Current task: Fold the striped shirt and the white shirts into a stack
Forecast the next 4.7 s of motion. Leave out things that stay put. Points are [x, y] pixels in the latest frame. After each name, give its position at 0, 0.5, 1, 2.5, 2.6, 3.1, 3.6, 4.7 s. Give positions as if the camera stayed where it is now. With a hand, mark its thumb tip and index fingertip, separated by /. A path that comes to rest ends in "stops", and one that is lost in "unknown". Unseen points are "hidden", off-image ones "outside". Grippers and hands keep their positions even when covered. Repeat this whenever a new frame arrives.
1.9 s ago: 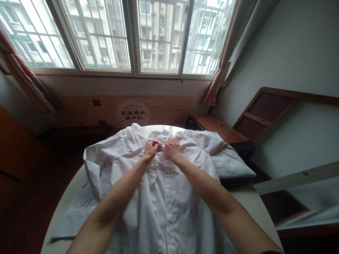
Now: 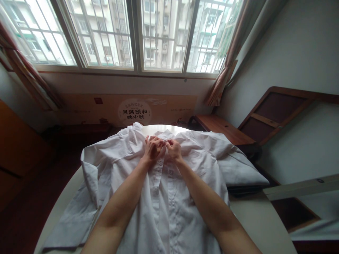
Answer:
left hand: [163, 144]/[164, 145] [162, 142]/[162, 143] [163, 143]/[164, 144] [163, 142]/[165, 140] [163, 143]/[165, 141] [160, 140]/[156, 134] [138, 141]/[135, 136] [125, 143]/[120, 133]
right hand: [166, 142]/[165, 143] [165, 142]/[164, 143] [165, 144]/[165, 144] [166, 141]/[165, 144] [166, 142]/[165, 143] [174, 138]/[177, 134] [210, 134]/[211, 136] [176, 138]/[173, 134]

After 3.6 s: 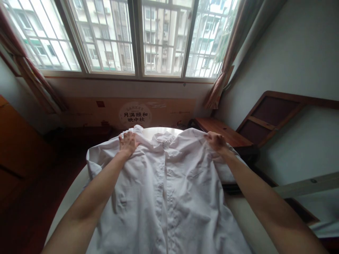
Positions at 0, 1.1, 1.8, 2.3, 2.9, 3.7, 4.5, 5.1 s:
white button-up shirt: [165, 192] [166, 191] [168, 192] [168, 192] [168, 191] [167, 190] [168, 192] [168, 185]
left hand: [138, 142]/[136, 138] [127, 144]/[122, 135] [162, 137]/[161, 139] [163, 133]/[160, 131] [162, 134]/[158, 137] [157, 127]/[157, 130] [173, 130]/[173, 132] [154, 140]/[154, 131]
right hand: [206, 136]/[207, 138] [175, 140]/[172, 136] [185, 135]/[186, 134] [183, 131]/[184, 130] [183, 130]/[182, 128] [180, 137]/[178, 131] [178, 136]/[176, 130] [176, 125]/[177, 126]

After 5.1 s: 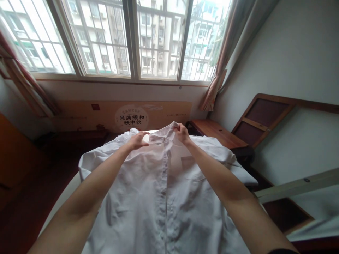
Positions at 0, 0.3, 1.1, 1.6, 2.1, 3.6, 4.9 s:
white button-up shirt: [165, 190] [165, 188] [166, 206] [167, 216] [166, 214] [165, 205] [165, 205]
left hand: [151, 144]/[151, 134] [149, 142]/[148, 134] [158, 217]/[162, 187] outside/[162, 217] [151, 241]/[160, 213] [160, 170]/[160, 164] [160, 167]/[161, 169]
right hand: [172, 128]/[173, 129] [166, 131]/[167, 127] outside/[170, 235] outside outside [166, 182]/[167, 172] unknown

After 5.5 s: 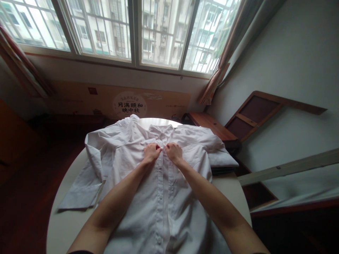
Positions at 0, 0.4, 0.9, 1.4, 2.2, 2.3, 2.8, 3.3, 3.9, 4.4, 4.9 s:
left hand: [161, 149]/[159, 150] [162, 148]/[160, 150] [162, 147]/[161, 149] [163, 148]/[162, 150] [161, 147]/[162, 150] [161, 147]/[163, 150] [161, 152]/[162, 147] [160, 157]/[157, 148] [161, 163]/[159, 162] [163, 164]/[161, 165] [163, 162]/[162, 164]
right hand: [166, 147]/[166, 149] [167, 149]/[166, 149] [165, 149]/[164, 149] [166, 150]/[165, 149] [163, 149]/[163, 150] [163, 148]/[164, 151] [186, 145]/[188, 136] [196, 131]/[195, 131] [169, 170]/[171, 167] [170, 164]/[168, 166] [165, 161]/[164, 162]

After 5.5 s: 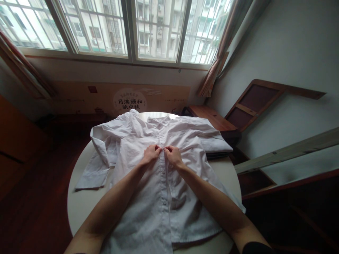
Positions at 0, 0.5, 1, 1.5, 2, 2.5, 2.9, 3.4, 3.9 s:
white button-up shirt: [164, 166] [164, 166] [163, 164] [163, 164] [163, 164] [163, 164] [163, 161] [162, 154] [159, 143]
right hand: [165, 149]/[162, 150] [163, 150]/[162, 151] [161, 149]/[161, 150] [162, 149]/[162, 151] [161, 149]/[161, 150] [164, 148]/[164, 148] [186, 125]/[192, 118] [192, 121]/[193, 120] [185, 118]/[186, 114]

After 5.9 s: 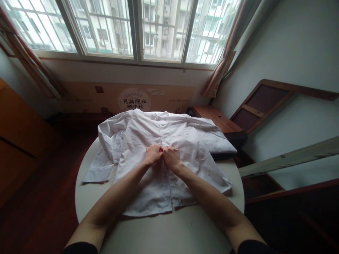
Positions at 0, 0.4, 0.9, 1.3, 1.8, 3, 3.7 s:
left hand: [163, 151]/[163, 153] [163, 151]/[162, 153] [162, 150]/[162, 152] [163, 150]/[162, 153] [162, 150]/[163, 154] [162, 150]/[160, 148] [160, 148]/[159, 147]

